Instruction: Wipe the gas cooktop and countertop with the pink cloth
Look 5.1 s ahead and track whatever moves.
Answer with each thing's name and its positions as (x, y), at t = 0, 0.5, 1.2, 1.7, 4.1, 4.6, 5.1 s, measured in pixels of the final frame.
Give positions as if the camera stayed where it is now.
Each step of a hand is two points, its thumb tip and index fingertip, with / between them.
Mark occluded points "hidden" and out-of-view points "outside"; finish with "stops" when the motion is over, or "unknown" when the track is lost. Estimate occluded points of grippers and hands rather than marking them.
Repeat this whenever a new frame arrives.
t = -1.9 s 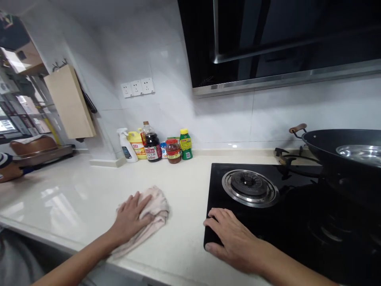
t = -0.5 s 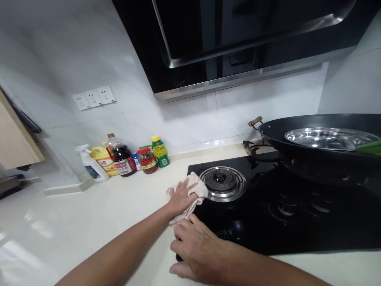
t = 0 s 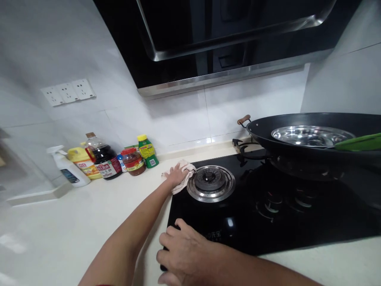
pink cloth: (182, 176) (180, 196) (173, 229) (175, 262) outside outside outside
left hand: (188, 170)/(185, 166) (186, 199)/(186, 186) (182, 229)/(188, 206) (190, 267)/(192, 218) outside outside/(139, 279) outside/(237, 269)
right hand: outside/(166, 262) (155, 261)/(166, 248) (182, 213)/(183, 213) (167, 237)/(173, 232) unknown

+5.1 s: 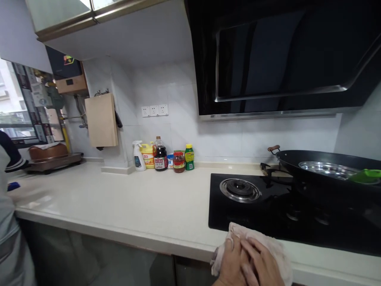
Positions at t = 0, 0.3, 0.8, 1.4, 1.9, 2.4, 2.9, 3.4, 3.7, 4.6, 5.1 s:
pink cloth: (250, 254) (250, 254) (249, 252) (370, 273) (324, 247) (268, 235) (267, 222) (265, 213) (266, 203) (224, 201) (218, 186)
left hand: (250, 264)/(260, 243) (219, 253)/(224, 233) (195, 222)/(196, 215) (197, 222)/(197, 216) (197, 221)/(197, 216) (196, 222)/(197, 217) (196, 224)/(198, 219) (209, 204)/(208, 197) (210, 205)/(209, 199) (205, 204)/(207, 201) (207, 205)/(208, 200)
right hand: (244, 266)/(240, 241) (235, 277)/(234, 243) (242, 270)/(233, 241) (350, 265)/(346, 244) (296, 223)/(295, 219) (250, 221)/(246, 210) (250, 206)/(251, 199) (250, 198)/(252, 193) (252, 192)/(255, 187) (211, 192)/(213, 187) (211, 177)/(218, 177)

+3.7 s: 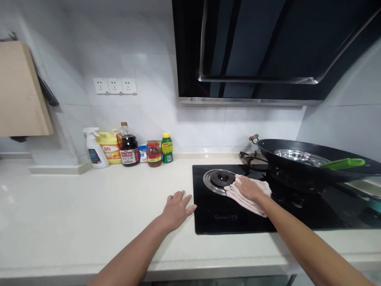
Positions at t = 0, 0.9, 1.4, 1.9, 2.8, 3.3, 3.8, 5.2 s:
pink cloth: (248, 194) (209, 198) (200, 180) (198, 175) (186, 178) (187, 187) (182, 215) (173, 170)
left hand: (194, 206)/(192, 198) (189, 205)/(190, 201) (190, 206)/(191, 199) (191, 207)/(191, 203) (184, 194)/(187, 187) (181, 187)/(181, 181) (191, 202)/(188, 189) (179, 166)/(175, 163)
right hand: (236, 184)/(238, 179) (195, 190)/(196, 183) (193, 172)/(200, 171) (188, 172)/(190, 167) (175, 172)/(179, 168) (171, 186)/(174, 177) (188, 194)/(184, 192) (189, 233)/(191, 229)

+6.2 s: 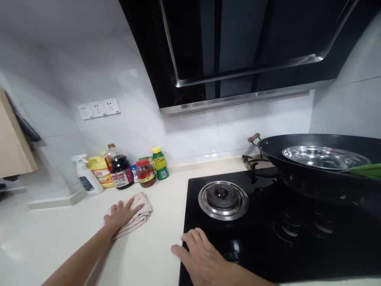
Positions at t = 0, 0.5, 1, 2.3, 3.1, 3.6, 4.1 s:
pink cloth: (132, 214) (162, 198) (170, 224) (178, 208) outside (173, 238) (156, 206)
left hand: (140, 207)/(134, 199) (170, 189)/(162, 185) (179, 216)/(179, 205) (186, 200)/(184, 193) outside/(178, 255) (181, 230)/(182, 215) (162, 198)/(158, 192)
right hand: outside/(174, 257) outside/(175, 263) outside/(175, 266) (177, 260)/(178, 240) (210, 267)/(205, 249) outside/(245, 269) outside/(247, 267)

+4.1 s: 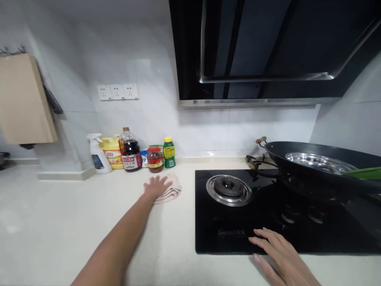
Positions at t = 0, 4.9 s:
pink cloth: (166, 188) (220, 273)
right hand: (256, 260)/(250, 241) (187, 280)/(184, 262)

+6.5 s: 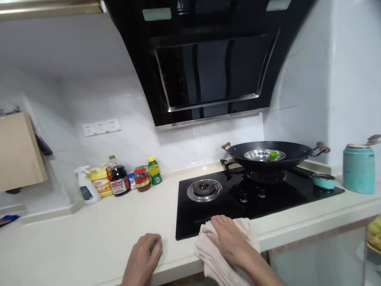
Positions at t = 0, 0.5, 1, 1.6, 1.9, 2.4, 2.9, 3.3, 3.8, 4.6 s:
pink cloth: (227, 250) (221, 235) (242, 214) (223, 212) (222, 201) (222, 201) (222, 203) (220, 216) (200, 227) (211, 216)
right hand: (211, 233)/(212, 230) (205, 224)/(203, 212) (231, 207)/(228, 203) (212, 205)/(212, 200) (215, 196)/(214, 193) (211, 197)/(214, 192) (210, 202)/(213, 194) (205, 216)/(207, 203) (184, 241)/(188, 216) (215, 202)/(214, 198)

